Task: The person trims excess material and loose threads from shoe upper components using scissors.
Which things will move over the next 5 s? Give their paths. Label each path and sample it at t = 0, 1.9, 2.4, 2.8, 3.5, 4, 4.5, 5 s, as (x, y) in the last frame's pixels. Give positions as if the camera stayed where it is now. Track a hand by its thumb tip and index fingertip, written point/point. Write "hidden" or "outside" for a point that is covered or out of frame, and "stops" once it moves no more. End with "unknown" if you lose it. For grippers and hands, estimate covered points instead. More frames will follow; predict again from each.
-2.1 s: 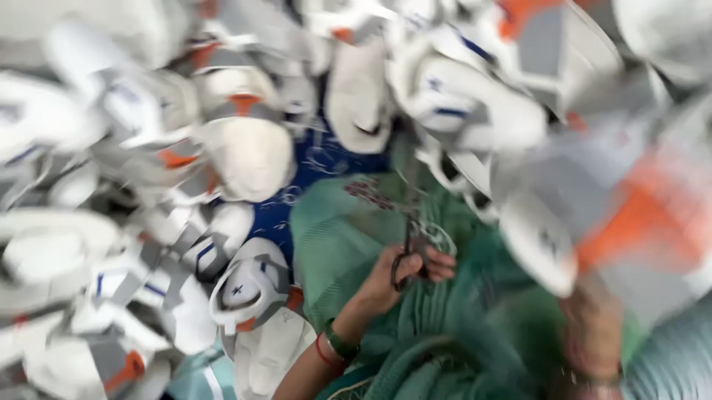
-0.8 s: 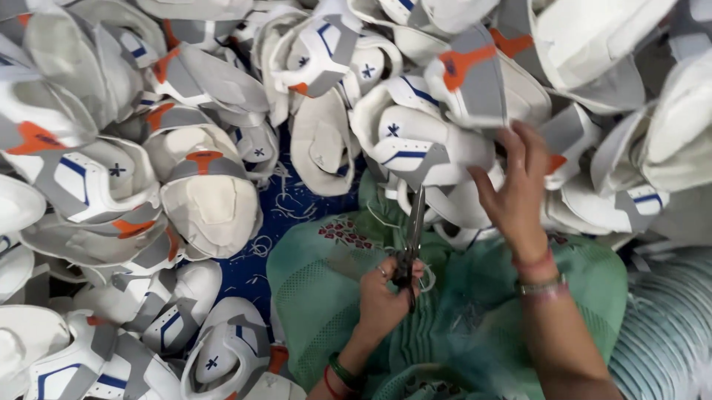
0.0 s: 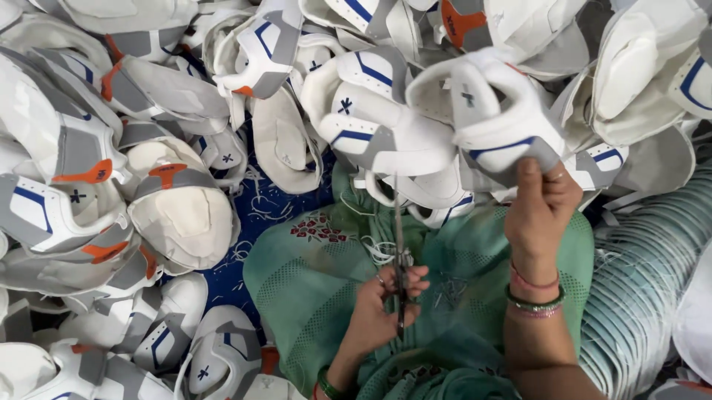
metal scissors: (400, 261) (470, 289) (421, 276) (484, 282) (506, 190) (501, 231) (507, 233) (446, 244)
white shoe upper with orange heel: (489, 117) (553, 202) (578, 180) (635, 173) (673, 241) (579, 232) (537, 228) (563, 237)
left hand: (412, 303)/(410, 282) (452, 343)/(448, 318) (428, 313)/(424, 294) (476, 322)/(495, 315) (491, 257)/(490, 245) (497, 277)/(487, 243) (491, 285)/(481, 266) (468, 276)/(452, 273)
right hand: (524, 155)/(518, 144) (559, 262)/(563, 234) (598, 232)/(628, 226) (641, 241)/(684, 241) (698, 314)/outside unknown

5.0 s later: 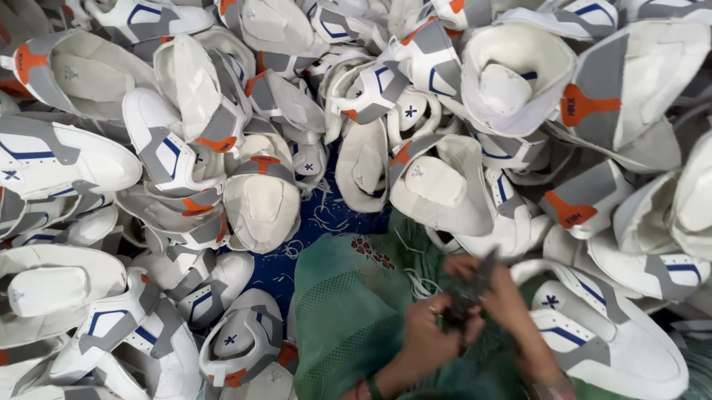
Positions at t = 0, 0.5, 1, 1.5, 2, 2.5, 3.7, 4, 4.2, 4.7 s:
metal scissors: (473, 291) (439, 296) (445, 296) (443, 300) (502, 371) outside outside (530, 397) (507, 377) (518, 342)
white shoe upper with orange heel: (595, 328) (595, 328) (595, 328) (595, 328) (610, 358) (610, 354) (610, 354) (610, 354) (605, 358) (644, 391)
left hand: (486, 328)/(472, 320) (469, 333)/(457, 323) (467, 343)/(459, 332) (466, 346)/(464, 329) outside outside outside outside outside (538, 377)/(534, 348)
right hand: (463, 278)/(453, 264) (419, 296)/(417, 295) (413, 297)/(409, 293) (484, 294)/(478, 278) outside/(659, 399) (630, 395)/(638, 395) (642, 382)/(646, 387) outside (576, 377)/(594, 370) outside

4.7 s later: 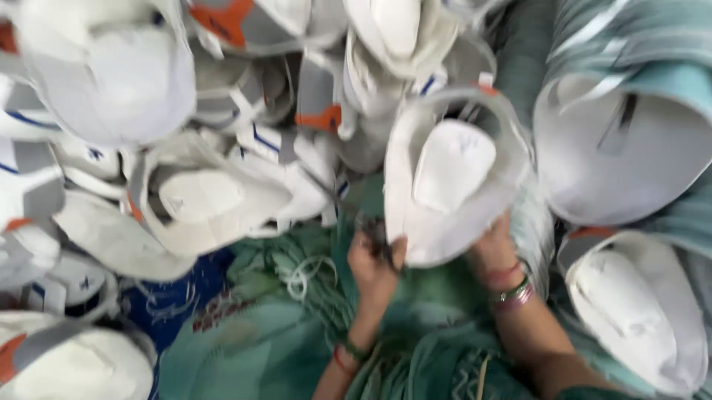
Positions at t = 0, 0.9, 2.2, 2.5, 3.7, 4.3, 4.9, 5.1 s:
metal scissors: (376, 236) (371, 235) (357, 232) (371, 243) (348, 187) (219, 263) (344, 254) (299, 269)
white shoe upper with orange heel: (456, 176) (443, 167) (436, 168) (436, 168) (423, 156) (341, 117) (333, 131) (329, 134)
left hand: (407, 242)/(388, 226) (343, 266)/(337, 244) (324, 266)/(323, 245) (345, 285)/(338, 264) (374, 180)/(358, 177) (277, 256)/(233, 245) (320, 293)/(310, 274) (319, 286)/(301, 270)
right hand: (463, 196)/(482, 159) (428, 194)/(422, 186) (441, 181)/(434, 190) (426, 193)/(426, 190) (503, 230)/(500, 219) (409, 110)/(386, 68) (419, 121)/(385, 75) (419, 118)/(377, 74)

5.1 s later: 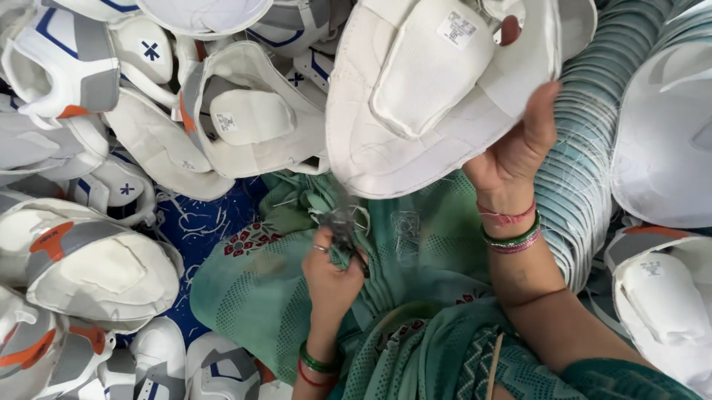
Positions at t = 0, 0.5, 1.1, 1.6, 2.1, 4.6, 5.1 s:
metal scissors: (344, 222) (350, 229) (358, 237) (361, 233) (348, 211) (190, 182) (188, 222)
white shoe upper with orange heel: (439, 80) (494, 86) (482, 96) (460, 113) (436, 159) hidden hidden
left hand: (359, 244)/(346, 224) (355, 270)/(334, 231) (363, 285)/(356, 251) (365, 282)/(365, 256) (411, 266)/(379, 235) (262, 176)/(243, 170) (244, 204)/(227, 202)
right hand: (556, 83)/(507, 23) (506, 121)/(525, 86) (498, 138)/(514, 104) (471, 154)/(479, 122) (531, 117)/(469, 84) unknown

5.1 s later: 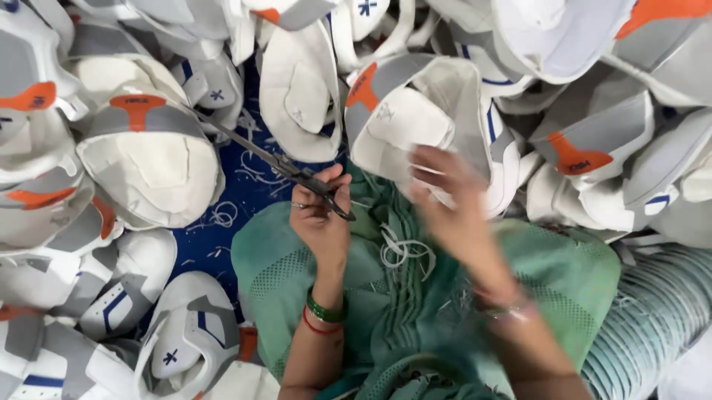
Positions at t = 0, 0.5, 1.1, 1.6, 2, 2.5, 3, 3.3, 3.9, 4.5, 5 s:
metal scissors: (287, 169) (315, 175) (440, 183) (434, 208) (458, 183) (476, 257) (457, 241) (462, 257) (456, 234) (455, 252) (448, 241)
white shoe upper with orange heel: (417, 120) (560, 156) (545, 212) (579, 222) (595, 297) (550, 259) stops
left hand: (345, 186)/(330, 173) (359, 209)/(347, 195) (409, 227)/(423, 202) (401, 254)/(416, 232) (421, 230)/(433, 218) (459, 291)/(475, 267) (420, 250)/(428, 229) (419, 246)/(433, 232) (422, 247)/(428, 230) (411, 239)/(425, 226) (405, 237)/(418, 218)
right hand: (413, 188)/(418, 151) (587, 202)/(579, 169) (574, 291)/(573, 265) (611, 305)/(595, 277) (685, 337)/(668, 294) (646, 290)/(673, 288) (551, 291)/(552, 286) (573, 288)/(577, 286) (554, 321)/(552, 310) (546, 284)/(549, 286) (520, 271)/(524, 266)

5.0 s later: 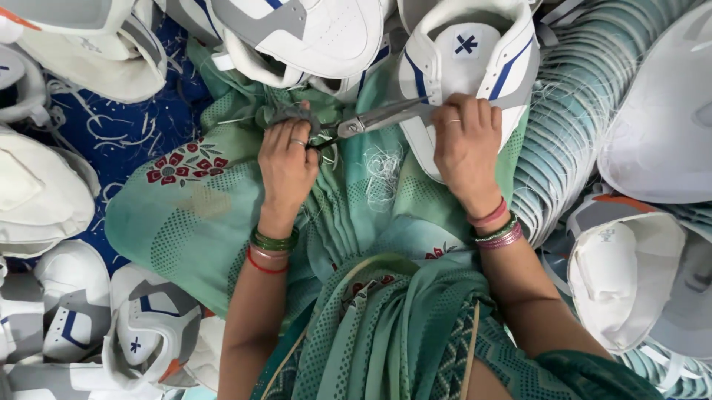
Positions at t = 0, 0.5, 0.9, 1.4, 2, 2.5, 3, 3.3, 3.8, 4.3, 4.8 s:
metal scissors: (352, 127) (346, 121) (357, 131) (358, 128) (402, 124) (406, 91) (365, 128) (384, 131) (374, 132) (396, 136) (389, 58)
white shoe upper with orange heel: (467, 87) (467, 87) (467, 87) (467, 87) (526, 104) (517, 89) (519, 85) (519, 85) (519, 85) (519, 85) (531, 92)
left hand: (305, 146)/(305, 117) (302, 145)/(301, 119) (305, 145)/(310, 122) (315, 149)/(319, 127) (448, 192)/(422, 144) (424, 118)/(408, 94) (340, 162)/(331, 134) (335, 146)/(340, 123) (336, 160)/(334, 136) (343, 148)/(351, 132) (428, 115)/(412, 103)
right hand: (435, 124)/(435, 117) (425, 125)/(425, 121) (454, 119)/(457, 115) (493, 179)/(474, 174) (558, 106)/(570, 82) (471, 119)/(483, 88) (455, 109)/(459, 104) (481, 91)/(483, 93) (486, 137)/(485, 131) (505, 108)/(509, 108) (465, 242)/(448, 226)

